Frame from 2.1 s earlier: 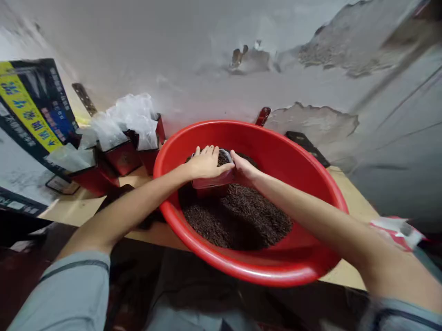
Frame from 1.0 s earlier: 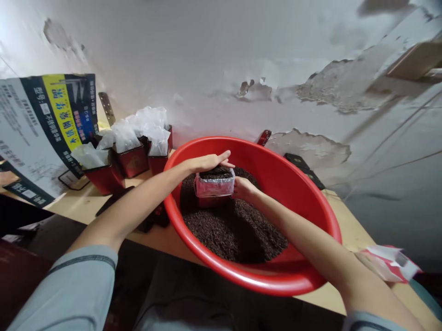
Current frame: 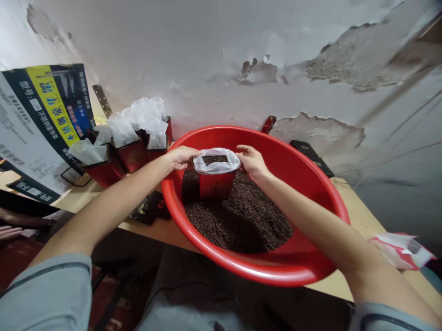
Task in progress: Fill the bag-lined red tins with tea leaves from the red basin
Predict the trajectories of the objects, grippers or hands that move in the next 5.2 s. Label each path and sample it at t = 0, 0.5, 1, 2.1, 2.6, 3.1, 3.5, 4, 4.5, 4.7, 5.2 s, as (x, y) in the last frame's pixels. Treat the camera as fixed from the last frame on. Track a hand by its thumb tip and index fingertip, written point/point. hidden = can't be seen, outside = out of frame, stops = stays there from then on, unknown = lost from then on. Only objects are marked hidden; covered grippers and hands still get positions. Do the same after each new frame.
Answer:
red tea tin: (216, 183) (216, 183) (216, 183) (216, 183) (216, 183) (219, 188) (223, 186) (229, 189) (219, 192) (224, 192) (226, 191)
clear plastic liner bag: (216, 163) (216, 149) (218, 151) (218, 154) (214, 154) (213, 153) (215, 164) (230, 173) (228, 169) (227, 168) (229, 175)
left hand: (202, 153)/(204, 155) (191, 127)/(192, 118) (200, 137)/(202, 130) (210, 160)/(210, 158) (211, 156)/(215, 156) (236, 186)/(224, 151) (202, 180)/(210, 173) (203, 157)/(204, 159) (218, 188)/(216, 166) (219, 190)/(220, 158) (222, 194)/(231, 165)
right hand: (233, 155)/(235, 147) (252, 132)/(251, 125) (246, 183)/(243, 184) unknown

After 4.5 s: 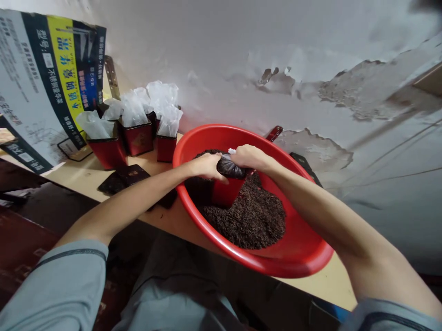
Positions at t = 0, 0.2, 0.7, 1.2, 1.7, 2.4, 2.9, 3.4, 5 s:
red tea tin: (227, 188) (231, 189) (234, 188) (237, 189) (239, 190) (239, 191) (241, 189) (240, 188) (240, 186)
clear plastic liner bag: (235, 169) (234, 167) (236, 173) (239, 176) (243, 177) (245, 177) (244, 178) (245, 173) (236, 172)
left hand: (228, 184)/(226, 163) (227, 186)/(231, 157) (230, 190)/(240, 165) (229, 190)/(248, 167) (230, 190)/(253, 179) (236, 190)/(248, 183) (235, 190)/(246, 179) (234, 189)/(243, 180) (174, 182)/(178, 163)

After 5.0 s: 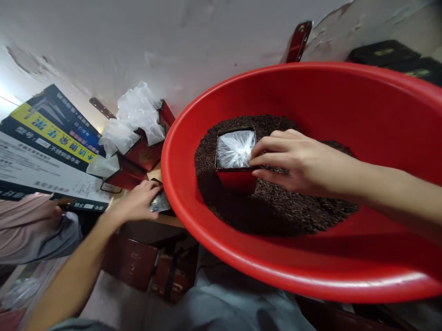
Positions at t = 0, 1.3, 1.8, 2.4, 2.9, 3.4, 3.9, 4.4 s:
red tea tin: (237, 173) (236, 173) (235, 175) (236, 176) (237, 176) (235, 175) (235, 170) (236, 154)
black tin lid: (160, 200) (244, 156) (241, 157) (242, 151) (250, 148) (245, 146) (237, 148) (220, 147)
left hand: (170, 194)/(168, 172) (260, 136)/(254, 116) (250, 138)/(251, 117) (241, 125)/(245, 106) (254, 131)/(249, 121) (256, 133)/(236, 119) (231, 117)/(238, 118) (229, 133)/(208, 100)
right hand: (253, 171)/(249, 170) (254, 171)/(268, 153) (257, 170)/(256, 125) (244, 163)/(241, 121) (245, 164)/(236, 126) (245, 165)/(241, 122) (238, 187)/(244, 121) (241, 174)/(239, 111)

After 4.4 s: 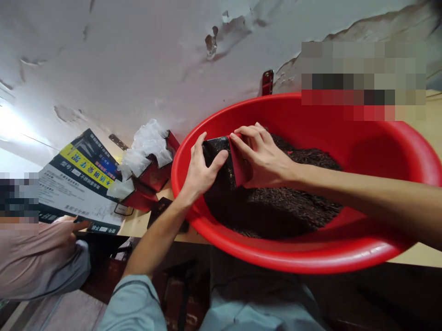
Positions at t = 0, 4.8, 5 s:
red tea tin: (160, 175) (224, 162) (222, 174)
clear plastic liner bag: (161, 153) (216, 113) (211, 142)
left hand: (223, 151)/(206, 130) (195, 150)/(200, 147) (197, 163)/(203, 157)
right hand: (238, 181)/(227, 136) (244, 119)/(236, 113) (234, 148)/(232, 142)

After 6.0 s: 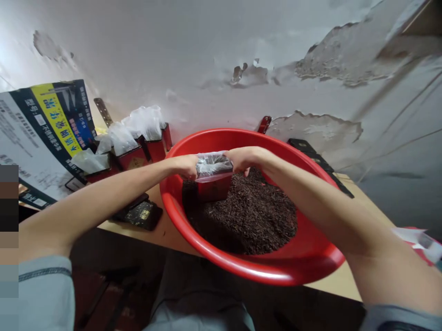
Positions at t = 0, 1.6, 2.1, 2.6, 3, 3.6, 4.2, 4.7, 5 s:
clear plastic liner bag: (213, 166) hidden (208, 177) (208, 176) (209, 176) (214, 177) stops

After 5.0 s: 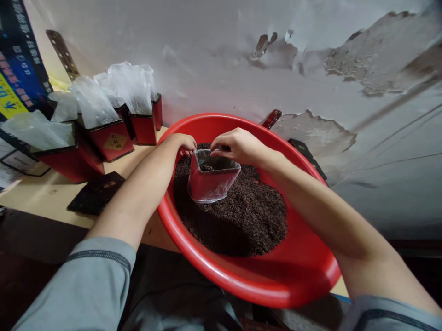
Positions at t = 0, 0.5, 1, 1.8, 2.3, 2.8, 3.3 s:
right hand: (210, 154)/(210, 153) (239, 207)/(236, 182) (236, 195)/(236, 189) (219, 158)/(211, 152) (202, 156)/(204, 155) (251, 168)/(253, 169) (234, 167)/(244, 167)

